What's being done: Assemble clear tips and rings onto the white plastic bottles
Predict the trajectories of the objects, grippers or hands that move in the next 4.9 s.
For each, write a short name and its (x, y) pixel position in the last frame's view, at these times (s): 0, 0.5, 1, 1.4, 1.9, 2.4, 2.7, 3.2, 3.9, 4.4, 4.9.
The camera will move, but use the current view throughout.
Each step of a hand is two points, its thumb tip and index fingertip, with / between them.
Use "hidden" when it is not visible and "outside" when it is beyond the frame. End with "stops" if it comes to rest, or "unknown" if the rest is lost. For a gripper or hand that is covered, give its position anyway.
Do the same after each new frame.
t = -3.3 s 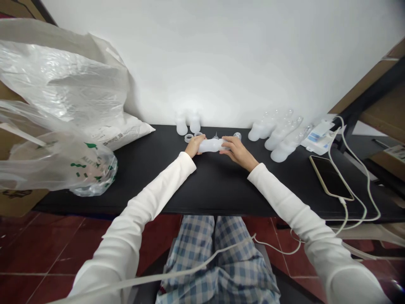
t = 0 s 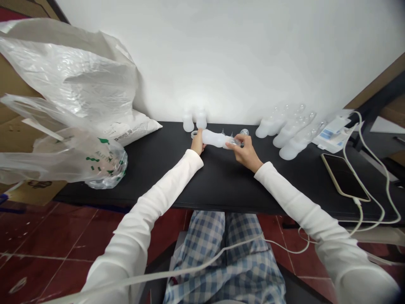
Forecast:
clear dome cap: (234, 143) (242, 142) (240, 145) (234, 143) stops
translucent screw ring: (227, 142) (237, 141) (235, 144) (228, 143) stops
right hand: (230, 147)/(224, 143) (243, 135)/(241, 143) (235, 144)/(237, 141) (228, 149)/(227, 140) (228, 147)/(232, 148) (230, 147)/(226, 140) (227, 151)/(226, 140) (227, 147)/(228, 144) (227, 149)/(227, 142) stops

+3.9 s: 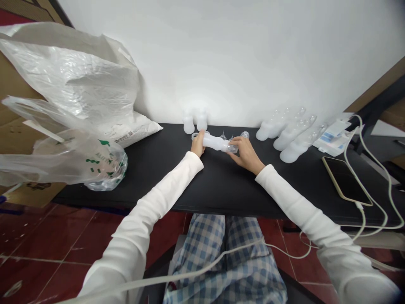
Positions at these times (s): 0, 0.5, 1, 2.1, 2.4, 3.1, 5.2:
white plastic bottle: (213, 142) (213, 142) (214, 143) (214, 142) (213, 142) (213, 143) (194, 133)
clear dome cap: (232, 148) (232, 147) (233, 148) (233, 146) (233, 147) (233, 148) (258, 133)
translucent screw ring: (225, 146) (225, 145) (227, 146) (226, 144) (226, 145) (227, 147) (207, 129)
left hand: (203, 129)/(205, 140) (202, 129)/(207, 140) (204, 130)/(205, 141) (203, 128)/(206, 141) (204, 126)/(206, 139) (203, 128)/(207, 138) (176, 122)/(190, 135)
right hand: (228, 151)/(227, 144) (226, 152)/(226, 142) (226, 153)/(228, 142) (228, 151)/(225, 142) (226, 150)/(228, 145) (226, 152)/(227, 141) (249, 136)/(252, 130)

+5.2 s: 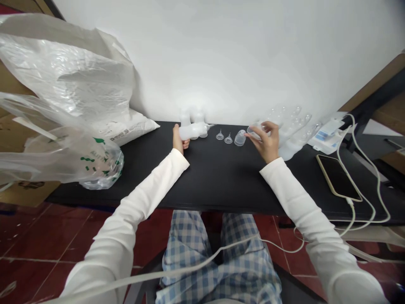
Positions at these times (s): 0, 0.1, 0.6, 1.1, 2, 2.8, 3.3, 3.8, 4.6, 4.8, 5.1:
white plastic bottle: (191, 131) (184, 128) (194, 122) (208, 137) (212, 145) (210, 147) (211, 145) (210, 145) (188, 125) (182, 125) (179, 126)
translucent screw ring: (204, 127) (194, 119) (192, 109) (222, 131) (228, 145) (225, 150) (226, 148) (224, 148) (232, 143) stops
clear nipple tip: (210, 126) (199, 116) (191, 104) (228, 128) (233, 145) (231, 151) (231, 150) (233, 148) stops
left hand: (173, 120)/(187, 133) (170, 119)/(185, 132) (195, 127)/(194, 127) (210, 146)/(206, 132) (212, 144)/(210, 140) (204, 131)/(206, 146) (205, 136)/(206, 137) (206, 140)/(206, 135) (181, 121)/(189, 127) (193, 125)/(182, 122) (187, 131)/(176, 128)
right hand: (245, 134)/(249, 128) (244, 134)/(250, 125) (243, 132)/(250, 121) (248, 135)/(250, 128) (232, 143)/(231, 148) (225, 152)/(222, 153) (224, 149)/(225, 153) (224, 149)/(225, 151) (229, 147)/(231, 140) (227, 148)/(229, 137) (226, 148)/(232, 143)

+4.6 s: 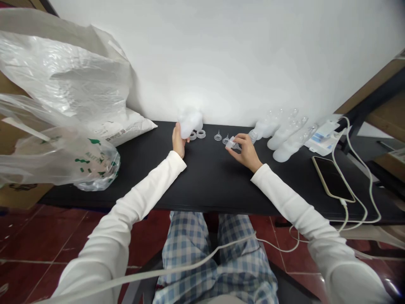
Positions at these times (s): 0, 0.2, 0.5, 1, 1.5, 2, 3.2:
white plastic bottle: (187, 126) (180, 126) (178, 126) (181, 124) stops
translucent screw ring: (230, 144) (228, 144) (228, 146) (227, 147) (220, 140) (218, 143) (204, 140)
clear nipple tip: (235, 146) (233, 144) (233, 147) (232, 147) (225, 142) (221, 143) (233, 144)
left hand: (179, 121)/(187, 127) (191, 126)/(180, 122) (186, 131)/(174, 128) (185, 133)/(176, 128) (211, 133)/(213, 133) unknown
right hand: (228, 148)/(230, 141) (225, 149)/(227, 138) (225, 149)/(230, 144) (224, 147)/(230, 146) (218, 139)/(226, 139) (217, 138)/(221, 145) (290, 120)/(291, 117)

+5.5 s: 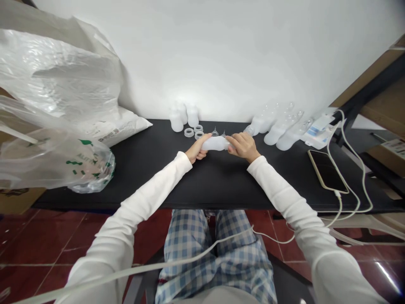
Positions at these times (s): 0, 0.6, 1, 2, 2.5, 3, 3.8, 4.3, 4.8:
white plastic bottle: (214, 144) (211, 140) (206, 137) (205, 139) (208, 143) (207, 141) (173, 128) stops
clear dome cap: (234, 146) (232, 142) (227, 138) (251, 131) stops
translucent screw ring: (227, 145) (225, 141) (221, 137) (220, 140) (221, 146) (221, 144) (223, 144) (219, 144) (216, 147)
clear nipple tip: hidden hidden hidden (227, 141) (226, 147) (227, 145) (229, 146) (225, 141) (219, 147)
left hand: (212, 132)/(208, 147) (206, 129)/(202, 138) (198, 125)/(198, 140) unknown
right hand: (223, 145)/(223, 139) (230, 136)/(228, 140) (221, 144)/(222, 137) (227, 139)/(225, 133) (226, 143)/(217, 145) (219, 143)/(218, 139) (219, 146)/(227, 142) (222, 134)/(226, 141) (212, 146)/(216, 148)

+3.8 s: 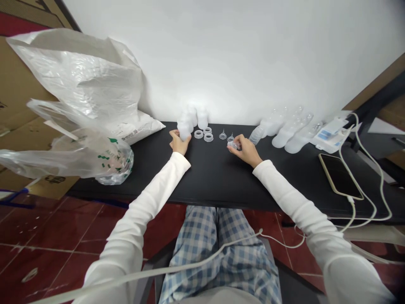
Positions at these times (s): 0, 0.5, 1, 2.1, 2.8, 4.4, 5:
translucent screw ring: (231, 145) (227, 144) (224, 148) (198, 138) stops
clear nipple tip: (237, 147) (233, 142) (227, 148) (225, 144) stops
white plastic bottle: (282, 137) (282, 137) (282, 137) (283, 138) (228, 131) (212, 134) (225, 120)
clear cap with ring and tip: (297, 121) (297, 121) (297, 121) (301, 121) (250, 136) (233, 136) (255, 132)
left hand: (190, 136)/(179, 132) (220, 141)/(219, 136) (224, 135)/(223, 147) (202, 137)/(200, 137) (230, 141)/(221, 125) (199, 123)/(204, 132) (223, 121)/(222, 121)
right hand: (226, 147)/(234, 143) (230, 136)/(233, 142) (220, 146)/(223, 149) (287, 117)/(291, 115) (254, 126)/(248, 132) (235, 140)/(230, 135) (247, 132)/(253, 123)

